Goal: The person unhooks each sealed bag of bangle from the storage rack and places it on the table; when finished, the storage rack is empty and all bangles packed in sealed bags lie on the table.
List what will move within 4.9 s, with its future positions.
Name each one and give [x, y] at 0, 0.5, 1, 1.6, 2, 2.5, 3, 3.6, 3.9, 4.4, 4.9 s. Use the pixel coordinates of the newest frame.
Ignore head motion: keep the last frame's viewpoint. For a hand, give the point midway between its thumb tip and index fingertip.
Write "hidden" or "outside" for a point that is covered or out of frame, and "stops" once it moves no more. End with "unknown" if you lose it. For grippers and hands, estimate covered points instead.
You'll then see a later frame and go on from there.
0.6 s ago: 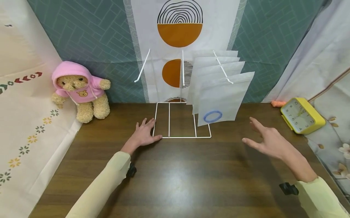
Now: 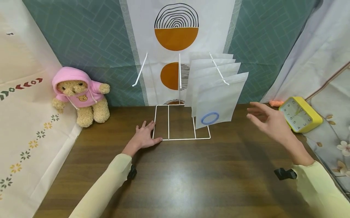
sealed bag with blue bangle: [219, 102] [219, 102] [219, 102] [220, 103] [221, 102] [222, 103] [224, 104] [225, 105] [227, 107] [231, 110] [245, 116]
right hand: [248, 111] [252, 85] [247, 75] [243, 75] [240, 78] [241, 78] [242, 78] [243, 77] [245, 79] [251, 80] [270, 86]

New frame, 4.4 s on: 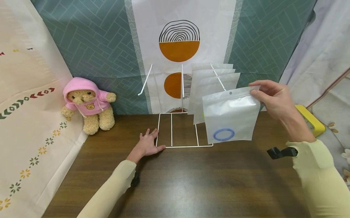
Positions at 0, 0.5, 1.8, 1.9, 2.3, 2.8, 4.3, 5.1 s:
sealed bag with blue bangle: [231, 116] [245, 122] [256, 124] [255, 125] [252, 129] [250, 132] stops
right hand: [250, 88] [267, 93] [269, 100] [266, 101] [262, 108] [259, 110] [258, 99] [247, 88]

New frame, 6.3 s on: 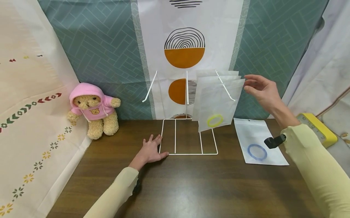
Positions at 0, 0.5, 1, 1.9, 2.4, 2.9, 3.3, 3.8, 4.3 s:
sealed bag with yellow bangle: [219, 106] [220, 106] [220, 106] [221, 107] [224, 108] [225, 112] [227, 116] [229, 121] [232, 124]
right hand: [243, 82] [241, 83] [238, 85] [235, 85] [237, 85] [239, 88] [242, 92] [245, 96] [248, 99]

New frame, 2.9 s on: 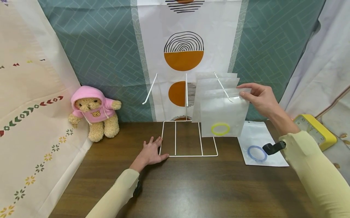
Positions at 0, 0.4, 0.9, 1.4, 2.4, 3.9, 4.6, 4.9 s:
sealed bag with yellow bangle: [224, 113] [226, 117] [228, 122] [231, 125] [249, 141] [302, 189] [285, 199] [284, 202]
right hand: [237, 90] [240, 94] [243, 98] [247, 101] [271, 119] [328, 160] [292, 163] [287, 166]

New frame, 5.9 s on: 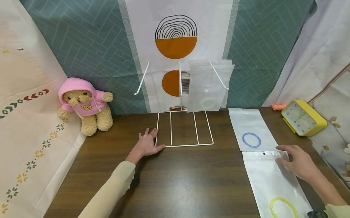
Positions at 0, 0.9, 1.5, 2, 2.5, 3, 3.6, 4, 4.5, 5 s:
right hand: [276, 155] [276, 147] [256, 115] [241, 88] [233, 71] [232, 72] [232, 76] [228, 75] [227, 71] [228, 70]

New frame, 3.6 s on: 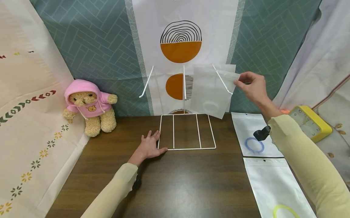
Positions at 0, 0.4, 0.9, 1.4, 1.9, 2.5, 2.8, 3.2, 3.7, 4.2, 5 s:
sealed bag with white bangle: [214, 93] [214, 93] [215, 94] [216, 95] [217, 97] [219, 102] [221, 105] [223, 110] [225, 114] [228, 117] [233, 129]
right hand: [235, 80] [232, 79] [231, 76] [232, 74] [233, 75] [238, 78] [239, 81] [242, 85] [245, 89] [249, 92] [258, 107]

